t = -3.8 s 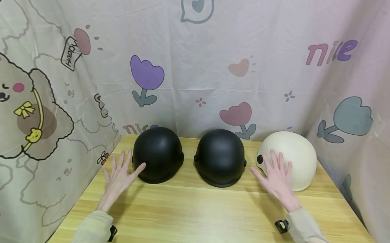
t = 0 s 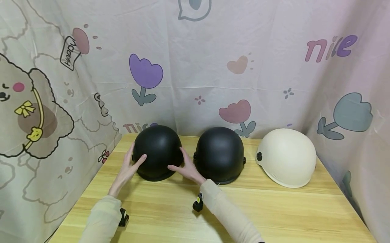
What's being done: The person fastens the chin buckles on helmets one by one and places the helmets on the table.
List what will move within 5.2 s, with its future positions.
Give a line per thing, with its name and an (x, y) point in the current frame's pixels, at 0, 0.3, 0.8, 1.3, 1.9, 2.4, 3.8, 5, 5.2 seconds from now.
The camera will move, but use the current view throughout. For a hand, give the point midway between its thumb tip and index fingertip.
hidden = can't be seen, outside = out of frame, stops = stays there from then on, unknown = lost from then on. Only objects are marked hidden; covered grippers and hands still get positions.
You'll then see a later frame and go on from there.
black helmet with chin strap: (157, 153) (157, 152) (157, 153) (157, 155) (156, 156) (155, 156) (153, 152) (149, 151) (149, 151)
left hand: (133, 150) (133, 149) (133, 150) (133, 152) (131, 152) (127, 148) (123, 146) (123, 135) (125, 135)

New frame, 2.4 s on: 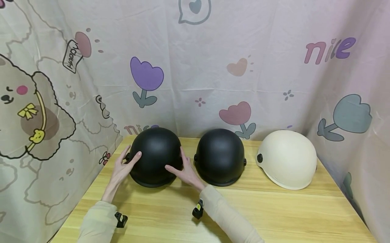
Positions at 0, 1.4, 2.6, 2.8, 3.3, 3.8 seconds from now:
left hand: (128, 149) (124, 148) (124, 137) (126, 137) (134, 137) (139, 136)

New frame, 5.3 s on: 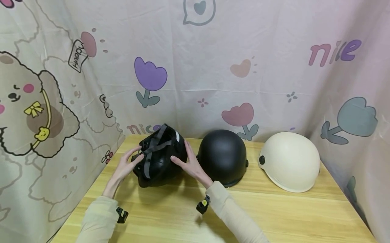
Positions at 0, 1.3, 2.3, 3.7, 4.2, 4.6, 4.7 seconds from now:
left hand: (136, 151) (130, 150) (130, 154) stops
right hand: (174, 148) (177, 155) (180, 158) (152, 147) (143, 152) stops

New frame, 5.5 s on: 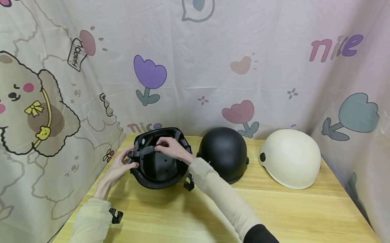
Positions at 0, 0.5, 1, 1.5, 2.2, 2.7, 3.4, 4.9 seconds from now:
left hand: (131, 156) (131, 156) (133, 155) (133, 153) (133, 153) (132, 152) (124, 149) (129, 148)
right hand: (150, 150) (161, 144) (164, 142) (165, 146) (167, 150) (167, 146) stops

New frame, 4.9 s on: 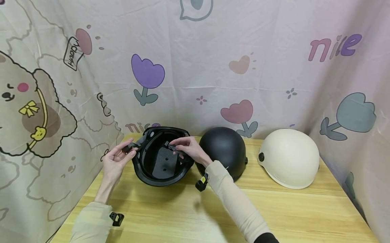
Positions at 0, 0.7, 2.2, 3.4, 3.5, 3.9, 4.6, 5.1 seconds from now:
left hand: (126, 148) (138, 150) (153, 153) (149, 155) (149, 155) (151, 154) (150, 155) (149, 157)

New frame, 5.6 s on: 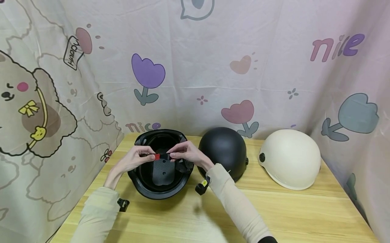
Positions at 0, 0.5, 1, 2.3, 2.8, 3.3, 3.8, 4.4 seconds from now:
left hand: (150, 159) (150, 159) (151, 160) (150, 156) (141, 148) (132, 147) (132, 150) (128, 151)
right hand: (164, 156) (163, 156) (159, 157) (177, 149) (176, 154) (179, 158) (181, 161) (179, 162)

